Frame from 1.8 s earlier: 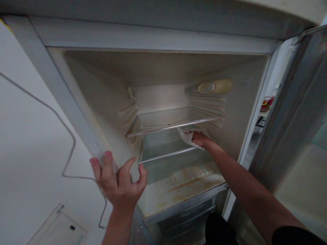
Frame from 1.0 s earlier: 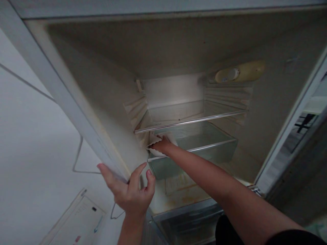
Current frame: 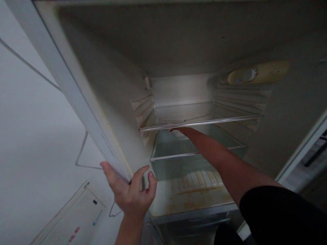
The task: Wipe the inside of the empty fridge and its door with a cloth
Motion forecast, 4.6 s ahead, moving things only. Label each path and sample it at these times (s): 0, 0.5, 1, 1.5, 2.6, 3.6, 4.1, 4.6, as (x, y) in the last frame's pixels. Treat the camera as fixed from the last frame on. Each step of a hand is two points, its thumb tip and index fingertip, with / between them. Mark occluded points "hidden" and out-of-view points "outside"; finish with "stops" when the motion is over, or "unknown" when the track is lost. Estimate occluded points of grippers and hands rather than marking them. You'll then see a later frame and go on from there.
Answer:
white cloth: hidden hidden hidden (162, 151) (163, 150) (188, 140) (199, 136) (183, 150)
left hand: (149, 172)/(147, 167) (149, 173)/(148, 168) (151, 173)/(148, 168) (151, 173)/(148, 168) (150, 176)/(150, 172) (152, 179)/(152, 168) (152, 178)/(152, 171) (153, 179)/(152, 172)

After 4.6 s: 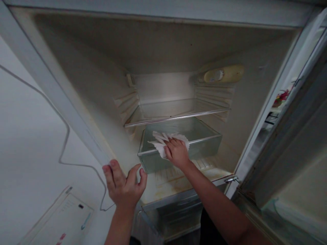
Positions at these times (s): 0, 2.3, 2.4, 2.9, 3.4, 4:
white cloth: (169, 144) (185, 182) (175, 187) (202, 173) (202, 174) (201, 176)
left hand: (140, 171)/(139, 165) (140, 172)/(130, 162) (140, 172)/(130, 162) (139, 172)/(138, 166) (141, 173)/(140, 164) (184, 169)/(179, 163)
right hand: (165, 147)/(164, 142) (174, 193)/(172, 176) (165, 200)/(168, 180) (202, 170)/(199, 162) (202, 173)/(199, 164) (201, 178)/(198, 170)

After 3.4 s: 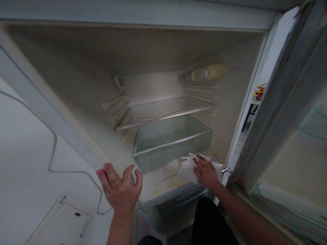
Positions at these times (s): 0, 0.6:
left hand: (136, 172)/(135, 164) (179, 164)/(174, 159)

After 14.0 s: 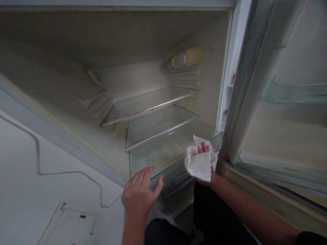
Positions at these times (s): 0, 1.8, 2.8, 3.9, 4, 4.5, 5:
white cloth: (200, 160) (197, 139) (186, 142) (165, 155) (167, 162) (164, 159) (153, 150)
translucent green crisper drawer: (171, 152) (169, 142) (164, 135) (164, 132) stops
left hand: (158, 175)/(153, 168) (167, 163)/(161, 150) (165, 152)/(156, 140) (162, 160)/(162, 153) (162, 159)/(163, 155) (177, 167)/(176, 159) (133, 162)/(133, 151)
right hand: (187, 169)/(187, 155) (196, 136)/(202, 125) (187, 137)/(184, 133) (162, 160)/(161, 157) (167, 159)/(171, 158) (166, 160)/(162, 167) (140, 164)/(138, 155)

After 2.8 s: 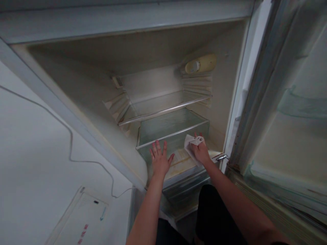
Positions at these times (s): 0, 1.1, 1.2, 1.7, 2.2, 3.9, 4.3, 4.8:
white cloth: (193, 147) (171, 157) (172, 164) (170, 161) (161, 151) hidden (174, 164) (210, 152)
left hand: (172, 154)/(164, 142) (168, 162)/(169, 155) (168, 161)/(170, 157) (182, 170)/(182, 163) (142, 160)/(143, 151) (140, 161)/(145, 159) stops
right hand: (194, 142)/(193, 138) (168, 162)/(168, 159) (173, 162)/(177, 161) (172, 163)/(167, 169) (148, 163)/(147, 154) unknown

